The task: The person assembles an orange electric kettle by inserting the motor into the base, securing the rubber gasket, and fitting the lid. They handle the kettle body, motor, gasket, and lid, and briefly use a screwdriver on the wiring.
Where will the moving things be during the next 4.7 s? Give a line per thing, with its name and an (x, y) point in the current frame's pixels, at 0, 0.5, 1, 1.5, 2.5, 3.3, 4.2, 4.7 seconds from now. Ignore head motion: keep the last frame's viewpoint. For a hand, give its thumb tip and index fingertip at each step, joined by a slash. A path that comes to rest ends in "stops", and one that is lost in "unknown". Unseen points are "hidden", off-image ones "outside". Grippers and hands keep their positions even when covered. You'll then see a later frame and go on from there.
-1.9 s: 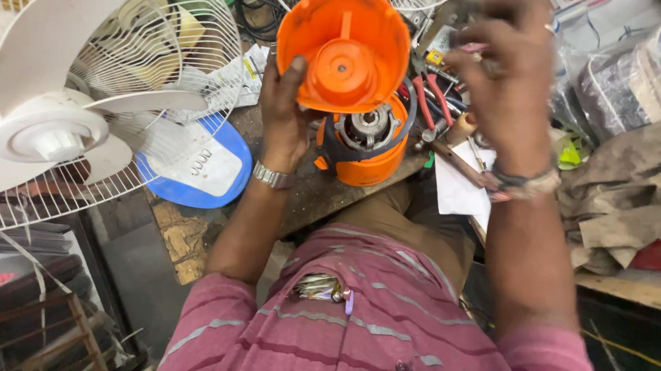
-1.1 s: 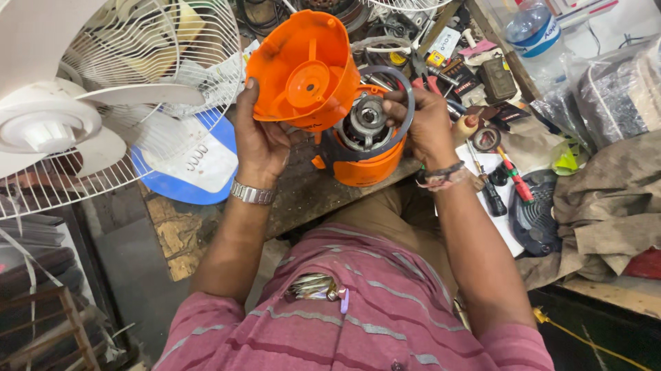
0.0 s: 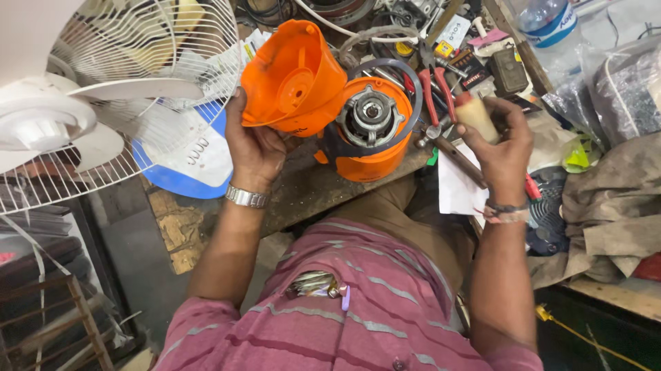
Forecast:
orange plastic top cover: (293, 79) (290, 87) (290, 87) (290, 88) (301, 75) (430, 84) (525, 51) (476, 67)
small oil bottle with red nozzle: (475, 116) (434, 112) (429, 113) (446, 117) (460, 131) stops
left hand: (236, 95)/(263, 77) (233, 101)/(261, 87) (233, 101)/(255, 84) (232, 100)/(258, 84) (251, 93)/(264, 70) (418, 151)/(476, 102) (414, 143)/(398, 55) (417, 85)/(377, 62)
right hand: (462, 129)/(490, 106) (417, 126)/(452, 92) (415, 126)/(448, 91) (440, 125)/(464, 95) (474, 136)/(502, 111) (460, 148)/(491, 54) (506, 109)/(539, 83) (469, 125)/(490, 96)

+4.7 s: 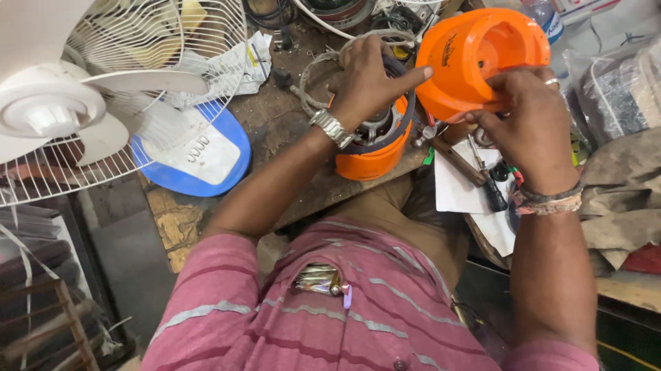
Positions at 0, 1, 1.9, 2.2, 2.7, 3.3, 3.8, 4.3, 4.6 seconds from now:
orange plastic top cover: (481, 62) (380, 97) (428, 66) (429, 67) (392, 94) (374, 103) (368, 110) stops
dark grey gasket ring: (380, 105) (354, 109) (356, 111) (357, 113) (353, 108) (354, 111) (355, 112) (368, 107) (369, 108)
left hand: (421, 79)/(382, 55) (389, 84)/(362, 52) (390, 87)/(363, 65) (391, 89)/(365, 66) (385, 85)/(360, 56) (387, 85)/(362, 62) (388, 86)/(364, 59) (407, 81)/(374, 61) (410, 83)/(379, 55)
right hand: (473, 119)/(494, 90) (408, 130)/(391, 106) (451, 87)/(443, 66) (453, 90)/(444, 69) (422, 130)/(403, 110) (407, 128)/(388, 117) (399, 134)/(382, 119) (397, 141)/(404, 67) (399, 142)/(408, 60)

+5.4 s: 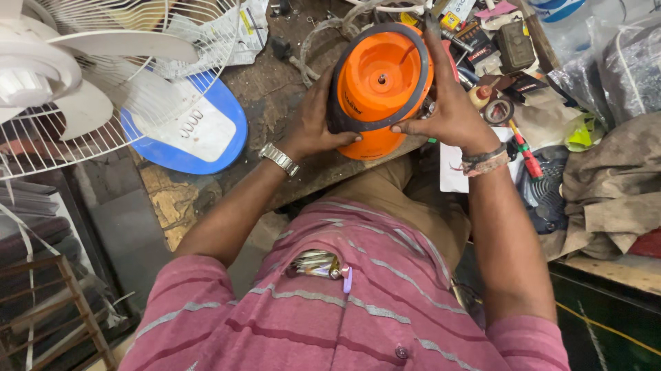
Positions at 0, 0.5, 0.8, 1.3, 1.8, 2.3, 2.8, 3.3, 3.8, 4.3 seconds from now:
orange plastic top cover: (380, 79) (383, 73) (383, 75) (384, 76) (384, 77) (382, 80) (382, 78) (386, 79) (403, 82) (381, 79)
left hand: (357, 139)/(331, 65) (362, 134)/(332, 61) (361, 137)/(330, 65) (374, 118)/(348, 30) (387, 125)/(351, 34) (333, 96)/(336, 67) (349, 117)/(334, 65) (388, 98)/(351, 25) (422, 87)/(401, 66) (363, 72)/(338, 20)
right hand: (394, 132)/(433, 32) (403, 118)/(428, 46) (405, 118)/(424, 50) (434, 57)/(423, 32) (434, 60)/(426, 27) (423, 84)/(425, 44) (399, 117)/(425, 56) (378, 137)/(429, 71) (386, 128)/(438, 68) (413, 120)/(414, 52)

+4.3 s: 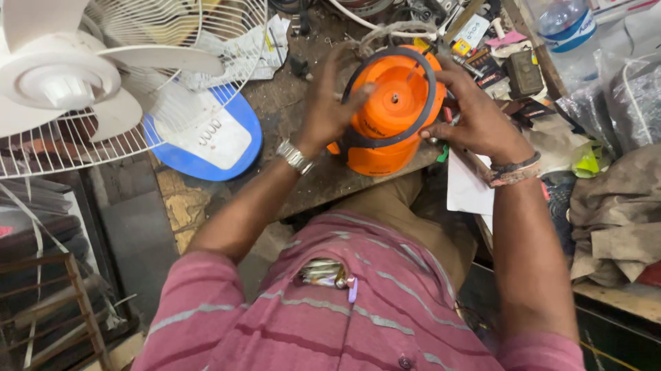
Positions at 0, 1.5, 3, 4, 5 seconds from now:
dark grey gasket ring: (389, 97) (349, 106) (385, 95) (392, 92) (391, 99)
left hand: (378, 91)/(356, 42) (346, 58)/(350, 59) (371, 154)/(340, 84) (371, 155)/(343, 82) (409, 49)/(416, 51)
right hand: (423, 138)/(428, 75) (403, 132)/(416, 97) (383, 128)/(382, 51) (432, 120)/(420, 26) (440, 75)/(428, 54)

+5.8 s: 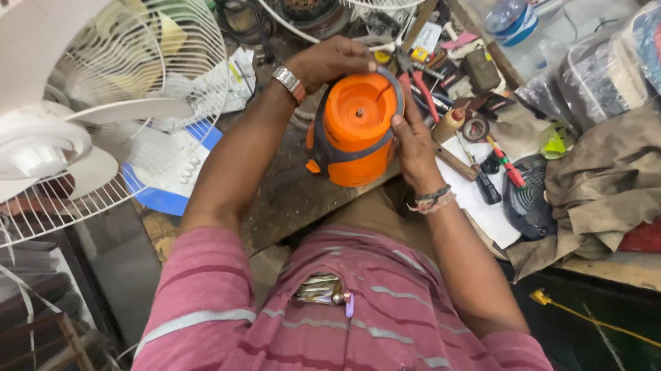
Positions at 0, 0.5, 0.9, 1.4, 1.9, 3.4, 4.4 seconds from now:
left hand: (377, 65)/(379, 71) (396, 73)/(389, 77) (392, 72)/(387, 80) (353, 137)/(320, 70) (361, 158)/(320, 91) (372, 145)/(358, 103) (325, 94)/(337, 78)
right hand: (395, 112)/(401, 78) (398, 91)/(394, 82) (383, 127)/(398, 84) (368, 147)/(401, 89) (366, 152)/(398, 87) (368, 59)/(361, 58) (358, 147)/(412, 99)

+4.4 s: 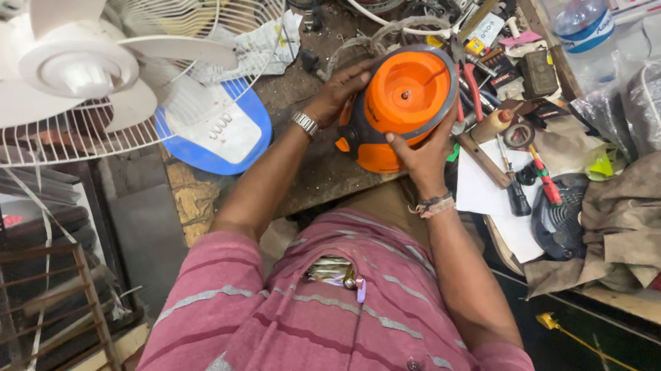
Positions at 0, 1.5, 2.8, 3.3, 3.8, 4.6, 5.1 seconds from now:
orange plastic top cover: (407, 95) (430, 91) (389, 46) (343, 77) (376, 145) hidden hidden
orange appliance body with motor: (382, 147) (400, 143) (390, 112) (425, 65) (426, 99) (426, 104) (428, 87)
dark grey gasket ring: (406, 95) (424, 101) (382, 54) (323, 90) hidden hidden (471, 143)
left hand: (365, 77)/(379, 61) (440, 134)/(471, 56) (406, 74)/outside (315, 48)/(332, 34) (356, 126)/(364, 109) (354, 98)/(361, 95) (361, 67)/(363, 39)
right hand: (390, 136)/(455, 95) (419, 177)/(416, 168) (425, 124)/(414, 112) (437, 85)/(453, 59) (427, 136)/(451, 112) (362, 148)/(373, 116) (382, 149)/(385, 125)

